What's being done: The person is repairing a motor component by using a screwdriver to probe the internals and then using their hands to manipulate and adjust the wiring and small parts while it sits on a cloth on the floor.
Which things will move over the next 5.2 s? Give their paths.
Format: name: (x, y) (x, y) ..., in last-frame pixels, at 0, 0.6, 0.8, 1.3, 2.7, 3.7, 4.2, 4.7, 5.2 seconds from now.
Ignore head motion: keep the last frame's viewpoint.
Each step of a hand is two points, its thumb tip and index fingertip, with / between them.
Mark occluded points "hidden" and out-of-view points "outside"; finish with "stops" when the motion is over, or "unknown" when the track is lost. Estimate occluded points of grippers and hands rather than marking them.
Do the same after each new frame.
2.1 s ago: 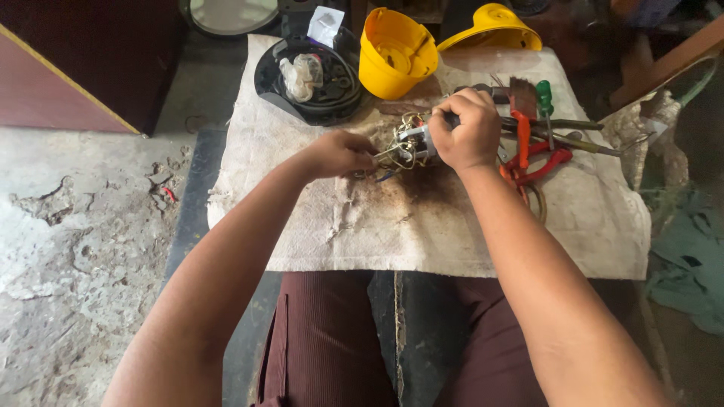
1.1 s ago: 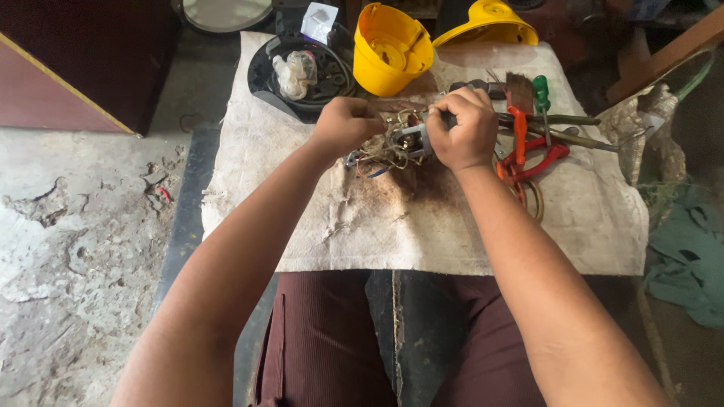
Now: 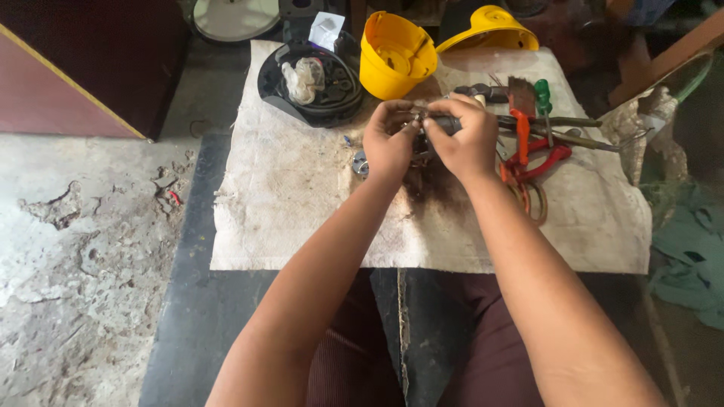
left hand: (417, 123)/(410, 107) (417, 122)/(418, 110) (416, 122)/(417, 112) (415, 122)/(416, 111) (417, 117)/(420, 118) (417, 118)/(419, 121) (420, 123)/(418, 122) stops

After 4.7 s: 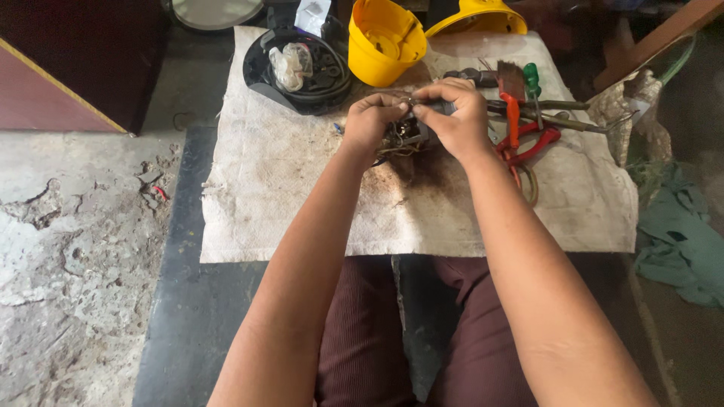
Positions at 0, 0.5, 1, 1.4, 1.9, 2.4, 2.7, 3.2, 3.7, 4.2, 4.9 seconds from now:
left hand: (403, 106)/(402, 106) (400, 105)/(400, 107) (400, 106)/(399, 107) (399, 106)/(399, 103) (391, 139)/(384, 110) (397, 132)/(383, 103) stops
right hand: (417, 111)/(420, 99) (419, 115)/(420, 104) (432, 113)/(432, 102) (405, 120)/(405, 110) (402, 91)/(395, 84) (399, 99)/(393, 90) (396, 123)/(391, 110) (399, 109)/(399, 98) (385, 111)/(387, 101) (401, 106)/(398, 101) (402, 98)/(398, 96)

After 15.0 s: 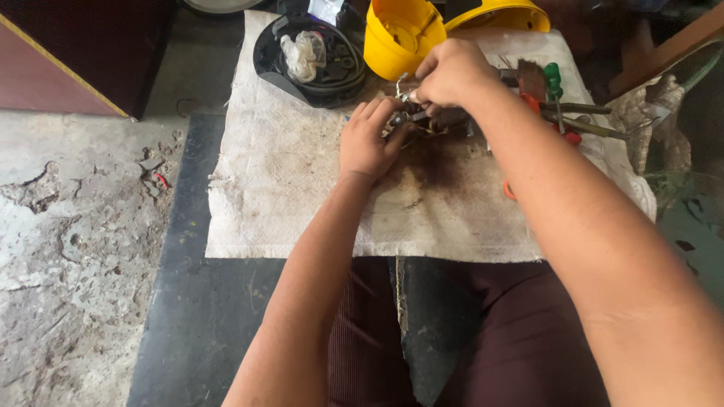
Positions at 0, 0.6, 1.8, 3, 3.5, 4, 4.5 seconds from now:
left hand: (410, 126)/(400, 107) (409, 125)/(401, 109) (407, 127)/(410, 98) (406, 124)/(408, 94) (406, 123)/(406, 94) (404, 123)/(392, 97) (404, 124)/(395, 103)
right hand: (416, 98)/(421, 83) (409, 99)/(413, 94) (414, 91)/(416, 92) (417, 87)/(419, 82) (415, 88)/(417, 88) (413, 93)/(417, 91) (412, 98)/(415, 97)

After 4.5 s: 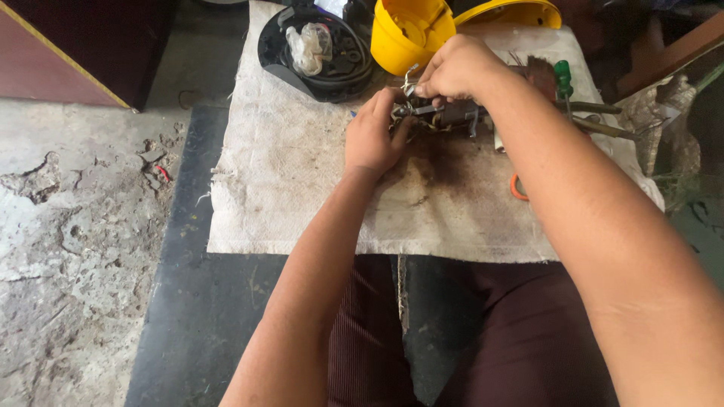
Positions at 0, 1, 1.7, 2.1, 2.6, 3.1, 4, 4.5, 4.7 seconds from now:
left hand: (411, 120)/(402, 97) (410, 120)/(422, 95) (405, 116)/(416, 93) (412, 98)/(409, 91) (416, 89)/(414, 76) (414, 89)/(412, 85) (416, 90)/(411, 85) (417, 94)/(412, 84) (419, 95)/(413, 86)
right hand: (419, 92)/(421, 91) (421, 91)/(422, 88) (424, 82)/(431, 88) (421, 80)/(427, 82) (423, 79)/(426, 79) (426, 80)/(433, 81) (424, 78)/(434, 88) stops

